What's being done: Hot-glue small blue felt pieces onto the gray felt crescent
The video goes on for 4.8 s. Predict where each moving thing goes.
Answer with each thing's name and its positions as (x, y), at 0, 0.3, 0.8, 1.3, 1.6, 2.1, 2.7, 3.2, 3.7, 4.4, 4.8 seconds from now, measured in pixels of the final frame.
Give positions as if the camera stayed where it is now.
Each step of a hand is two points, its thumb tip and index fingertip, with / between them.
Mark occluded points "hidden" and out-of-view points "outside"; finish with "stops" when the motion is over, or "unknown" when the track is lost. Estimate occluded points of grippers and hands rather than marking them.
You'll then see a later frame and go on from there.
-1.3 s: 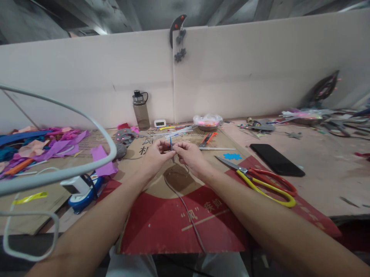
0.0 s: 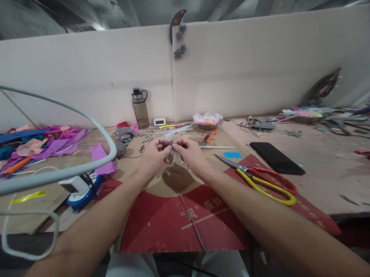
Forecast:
gray felt crescent with blue tip: (170, 154) (174, 155) (172, 151) (170, 149) (153, 141) (142, 134) (148, 137) (149, 137) (152, 138) stops
blue hot glue gun: hidden hidden hidden hidden hidden (188, 151) (188, 146) (187, 126) (181, 130) (177, 133) (177, 133)
left hand: (174, 146)/(170, 144) (173, 144)/(172, 144) (174, 143)/(173, 143) (172, 142)/(168, 145) (150, 131)/(148, 132) (135, 126)/(134, 127) (142, 129)/(141, 129) (145, 129)/(143, 130) (148, 130)/(148, 130) stops
right hand: (173, 144)/(174, 147) (173, 145)/(174, 148) (174, 144)/(175, 148) (172, 145)/(172, 149) (172, 146)/(171, 151) (187, 143)/(194, 150) (189, 152)/(191, 153) (184, 139)/(188, 130) (179, 142)/(176, 135) (178, 145)/(175, 137) (177, 145)/(174, 137)

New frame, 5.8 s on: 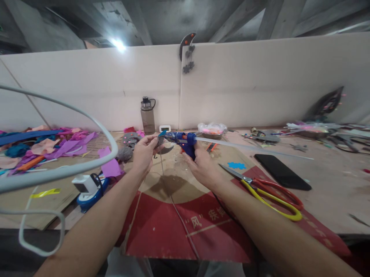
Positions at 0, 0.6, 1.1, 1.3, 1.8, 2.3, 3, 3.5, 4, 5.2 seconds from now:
gray felt crescent with blue tip: (161, 145) (161, 145) (161, 145) (160, 145) (161, 145) (162, 145) (160, 144) (161, 142) (157, 141) (172, 147)
blue hot glue gun: (186, 141) (187, 140) (187, 139) (187, 139) (185, 141) (184, 142) (189, 139) (192, 149) (192, 155) hidden
left hand: (159, 136)/(158, 137) (158, 136)/(157, 136) (158, 136)/(157, 136) (158, 136)/(157, 136) (159, 137)/(158, 136) (160, 137)/(159, 137) (157, 136)/(156, 136) (159, 137)/(159, 137) (156, 135)/(156, 135) (172, 143)/(172, 142)
right hand: (185, 152)/(183, 143) (186, 152)/(184, 142) (186, 151)/(183, 141) (186, 150)/(184, 140) (184, 152)/(183, 142) (183, 153)/(181, 143) (187, 150)/(185, 139) (193, 155)/(193, 156) (193, 154)/(196, 156) (180, 145)/(178, 149)

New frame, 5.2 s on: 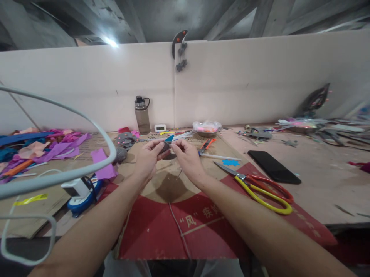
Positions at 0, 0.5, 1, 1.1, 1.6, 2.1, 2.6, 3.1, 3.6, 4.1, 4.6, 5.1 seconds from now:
gray felt crescent with blue tip: (165, 147) (167, 147) (168, 148) (168, 148) (168, 149) (168, 149) (169, 150) (169, 151) (171, 159) (176, 160) (172, 156) (172, 154)
left hand: (165, 142)/(165, 141) (167, 143)/(166, 141) (167, 143)/(166, 143) (166, 143)/(166, 143) (166, 143)/(166, 143) (167, 143)/(167, 143) (167, 144)/(167, 144) (167, 144)/(169, 146) (169, 145)/(165, 146) (174, 150)/(172, 148) (171, 149)/(173, 152) (173, 149)/(172, 149)

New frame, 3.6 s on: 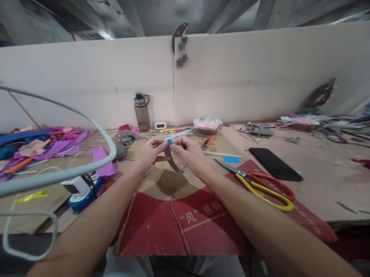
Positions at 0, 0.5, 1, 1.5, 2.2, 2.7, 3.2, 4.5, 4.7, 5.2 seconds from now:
gray felt crescent with blue tip: (171, 156) (176, 158) (172, 153) (171, 152) (153, 139) (139, 136) (149, 138) (155, 141) stops
blue hot glue gun: hidden hidden hidden hidden hidden (184, 153) (189, 150) (176, 138) (176, 138) (183, 134)
left hand: (168, 142)/(165, 144) (174, 148)/(172, 145) (171, 146)/(173, 149) (173, 146)/(171, 146) (152, 137)/(152, 137) (133, 129)/(131, 130) (144, 132)/(142, 133) (153, 136)/(152, 137) (153, 136)/(151, 136) (150, 135)/(149, 136)
right hand: (172, 145)/(172, 147) (173, 143)/(172, 146) (174, 143)/(173, 146) (174, 144)/(173, 147) (175, 146)/(174, 152) (182, 151)/(182, 163) (187, 154)/(194, 156) (178, 153)/(172, 148) (178, 153)/(174, 147) (182, 148)/(179, 143)

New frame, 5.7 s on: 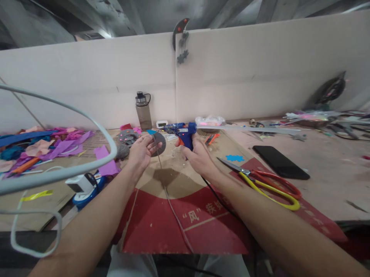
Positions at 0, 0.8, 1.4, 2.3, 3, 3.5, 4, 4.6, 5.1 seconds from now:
blue hot glue gun: (186, 132) (182, 134) stops

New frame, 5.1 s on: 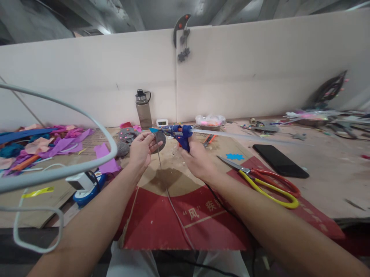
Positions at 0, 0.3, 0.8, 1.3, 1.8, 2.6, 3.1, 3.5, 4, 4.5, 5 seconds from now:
gray felt crescent with blue tip: (160, 139) (161, 139) (162, 136) (167, 137) (172, 143) (173, 147) stops
blue hot glue gun: (182, 134) (186, 132) (188, 143) (200, 146) hidden hidden hidden hidden hidden hidden hidden
left hand: (156, 133)/(152, 135) (156, 133)/(153, 134) (159, 134)/(158, 135) (165, 138)/(164, 136) (170, 139)/(167, 140) (172, 141)/(170, 142) (173, 141)/(172, 142) (175, 143)/(175, 144) (175, 141)/(175, 144) (172, 139)/(173, 142) (170, 138)/(171, 139)
right hand: (182, 147)/(179, 140) (184, 146)/(182, 142) (188, 149)/(190, 149) (170, 139)/(174, 142) (177, 136)/(177, 139) (178, 139)/(177, 140) (177, 141)/(176, 144) (178, 142)/(178, 145) (178, 142)/(179, 144) (181, 143)/(175, 143) (177, 144)/(173, 142)

